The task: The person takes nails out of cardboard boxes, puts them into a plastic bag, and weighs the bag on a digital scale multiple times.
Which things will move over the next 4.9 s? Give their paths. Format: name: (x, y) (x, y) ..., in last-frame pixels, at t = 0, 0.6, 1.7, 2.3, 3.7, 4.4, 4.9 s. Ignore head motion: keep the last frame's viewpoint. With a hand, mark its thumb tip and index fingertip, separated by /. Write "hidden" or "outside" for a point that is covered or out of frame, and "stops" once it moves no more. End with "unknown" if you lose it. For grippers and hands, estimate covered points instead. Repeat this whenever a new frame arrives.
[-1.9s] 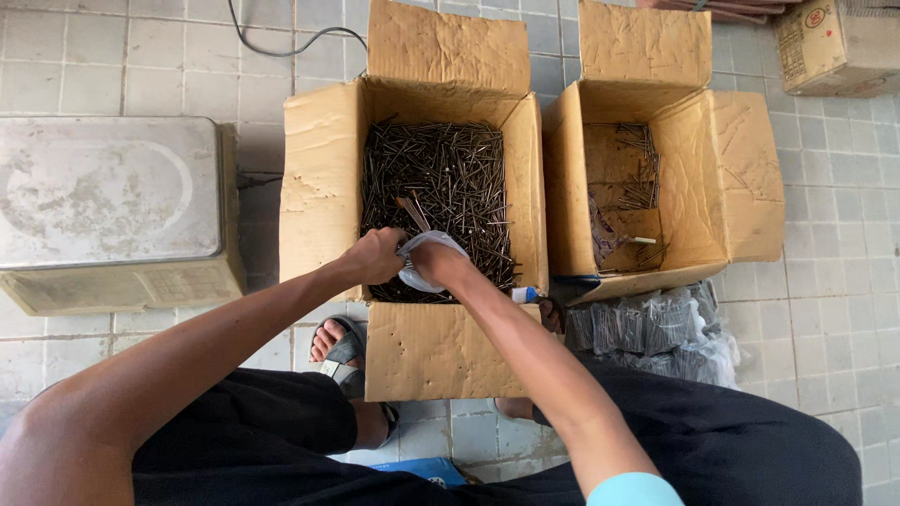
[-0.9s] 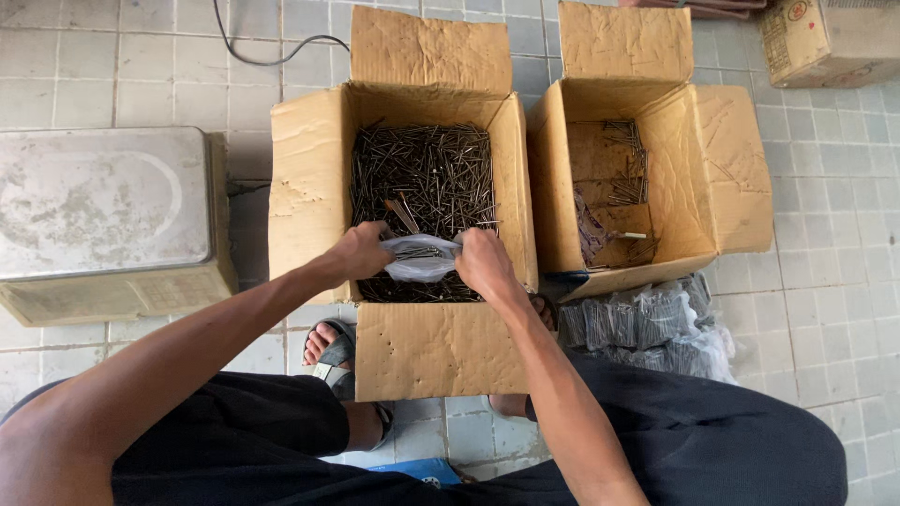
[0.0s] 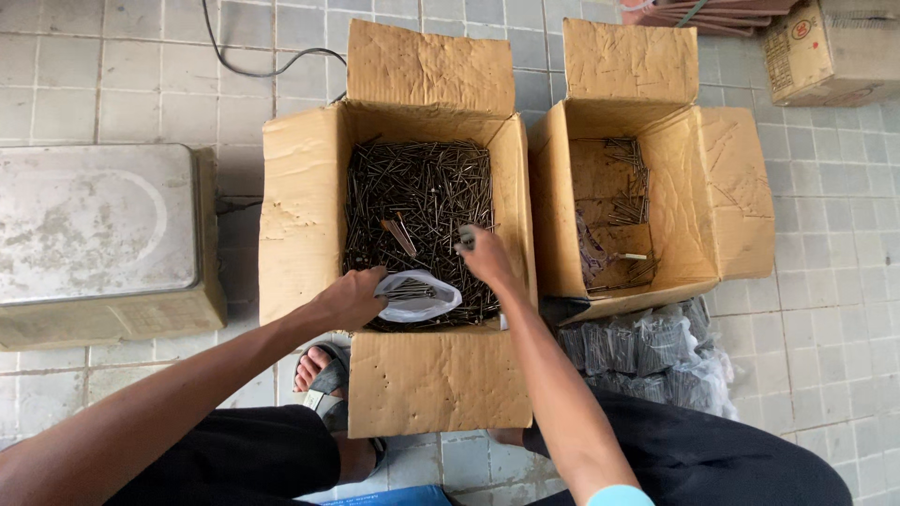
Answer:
handful of metal nails: hidden (445, 232) (434, 223) (407, 249) hidden hidden hidden
left hand: (383, 297)/(384, 267) (383, 294)/(384, 266) (421, 185)/(428, 216) (419, 186)/(409, 192) (379, 291)/(380, 273) (387, 294)/(389, 272) (397, 290)/(384, 259)
right hand: (455, 249)/(456, 233) (431, 245)/(432, 238) (445, 228)/(448, 221) (412, 254)/(411, 251) (415, 291)/(413, 291) (411, 294)/(419, 295) (435, 295)/(455, 263)

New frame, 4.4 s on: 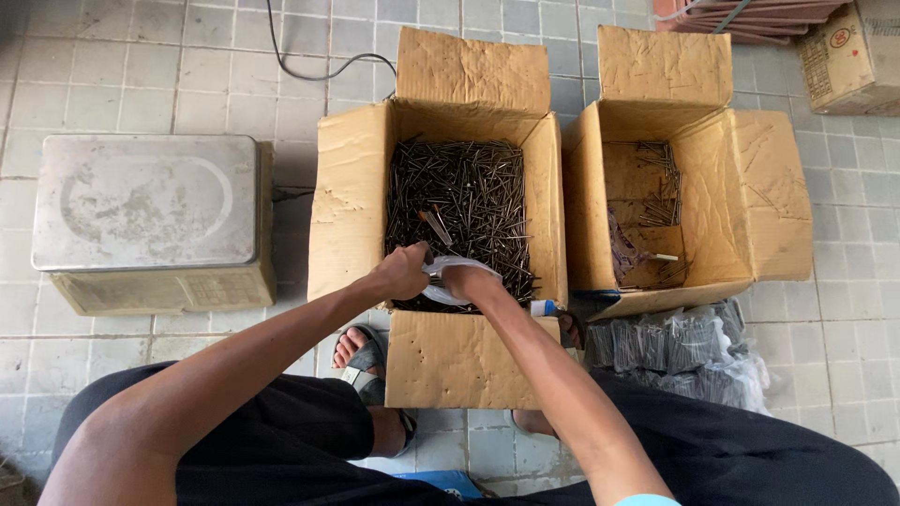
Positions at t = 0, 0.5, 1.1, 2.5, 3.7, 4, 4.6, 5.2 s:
translucent plastic bag: (450, 278) (452, 281) (465, 253) (98, 217) (116, 220) (122, 216) (398, 218) (457, 266)
left hand: (425, 275)/(427, 256) (432, 276)/(421, 247) (419, 243)/(424, 225) (25, 213)/(29, 189) (76, 208)/(69, 201) (69, 201)/(74, 190) (346, 201)/(344, 208) (426, 259)/(418, 258)
right hand: (445, 281)/(452, 283) (470, 276)/(489, 248) (512, 248)/(523, 244) (135, 184)/(150, 182) (147, 201)/(164, 192) (169, 197)/(183, 188) (450, 198)/(447, 201) (500, 273)/(490, 265)

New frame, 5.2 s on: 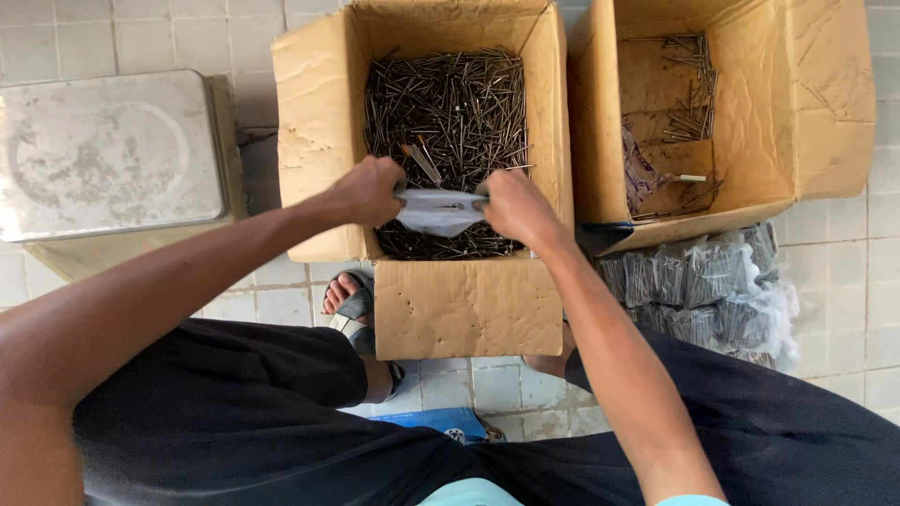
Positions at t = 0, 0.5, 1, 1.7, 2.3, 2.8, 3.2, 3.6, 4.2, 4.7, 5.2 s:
translucent plastic bag: (439, 212) (427, 218) (431, 222) (438, 226) (438, 224) (439, 223) (440, 217) (411, 199) (51, 182) outside outside
left hand: (403, 205)/(395, 205) (410, 215)/(406, 216) (409, 211)/(402, 217) (412, 212)/(405, 216) (399, 205)/(396, 204) (400, 205)/(404, 197) (404, 208)/(398, 200) (364, 186)/(359, 186) outside outside outside
right hand: (485, 218)/(474, 209) (452, 237)/(441, 232) (415, 239)/(424, 219) (405, 229)/(415, 222) (465, 202)/(456, 191) (468, 184)/(479, 179) (483, 220)/(476, 209) (463, 184)/(458, 175) (108, 139)/(137, 131) (18, 149)/(51, 137) outside/(32, 162)

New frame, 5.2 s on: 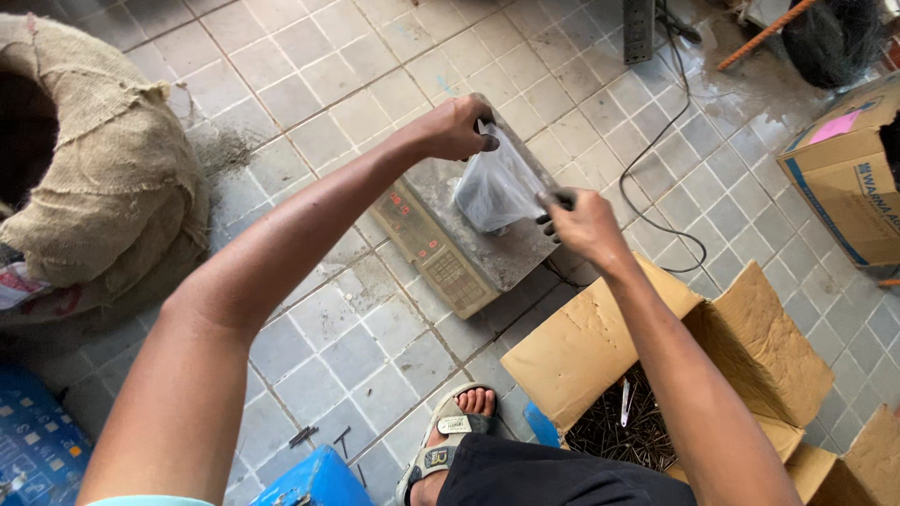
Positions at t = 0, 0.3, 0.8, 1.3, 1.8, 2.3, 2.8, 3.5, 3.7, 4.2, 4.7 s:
translucent plastic bag: (498, 186) (498, 184) (498, 184) (515, 197) (716, 399) (691, 502) (674, 487) (683, 496) (676, 493) (678, 487) (694, 502)
left hand: (497, 144)/(495, 138) (482, 129)/(467, 129) (490, 128)/(476, 134) (517, 152)/(518, 150) (704, 338)/(692, 329) (690, 462)/(676, 452) (675, 449)/(661, 444) (682, 443)/(676, 431) (666, 442)/(670, 432) (683, 443)/(682, 426) (689, 455)/(698, 444)
right hand: (540, 197)/(541, 210) (571, 193)/(564, 216) (572, 197)/(566, 222) (568, 209)/(565, 208) (799, 434)/(785, 424) outside outside outside outside outside outside

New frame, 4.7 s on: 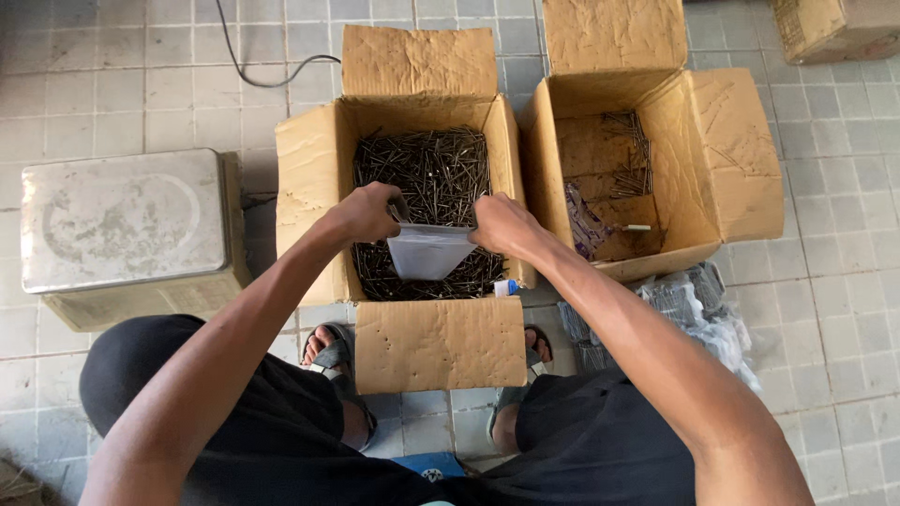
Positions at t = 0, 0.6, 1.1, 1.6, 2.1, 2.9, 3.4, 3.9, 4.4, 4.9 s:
left hand: (395, 229)/(404, 211) (388, 236)/(388, 221) (394, 239)/(396, 221) (406, 240)/(407, 227) (377, 232)/(378, 229) (400, 250)/(387, 228) (401, 235)/(395, 232) (419, 252)/(400, 234) (395, 249)/(399, 235) (394, 248)/(404, 238)
right hand: (473, 243)/(480, 238) (467, 231)/(466, 233) (437, 272)/(459, 235) (442, 237)/(447, 226) (474, 214)/(457, 231) (434, 246)/(440, 236) (425, 256)/(432, 230) (434, 248)/(436, 242) (444, 252)/(443, 241) (436, 256)/(440, 238)

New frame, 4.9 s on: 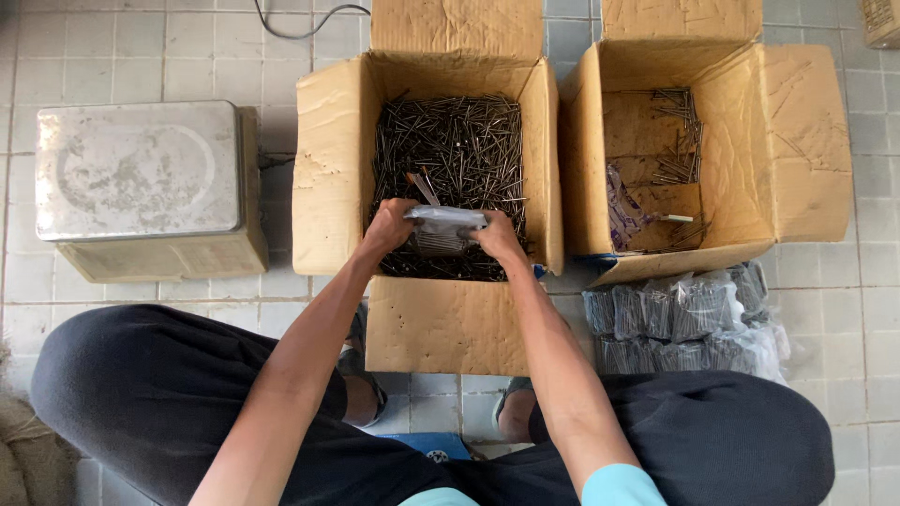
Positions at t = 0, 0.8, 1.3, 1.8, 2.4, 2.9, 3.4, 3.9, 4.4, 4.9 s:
left hand: (415, 220)/(426, 210) (439, 210)/(446, 195) (431, 197)/(444, 190) (430, 199)/(446, 202) (431, 219)/(424, 201) (438, 235)/(435, 208) (441, 222)/(430, 196) (454, 222)/(465, 193) (446, 221)/(464, 206) (449, 216)/(452, 215)
right hand: (460, 232)/(464, 213) (460, 224)/(472, 195) (459, 224)/(451, 211) (444, 223)/(450, 205) (450, 219)/(451, 208) (446, 218)/(451, 208) (449, 236)/(464, 206) (457, 224)/(458, 211) stops

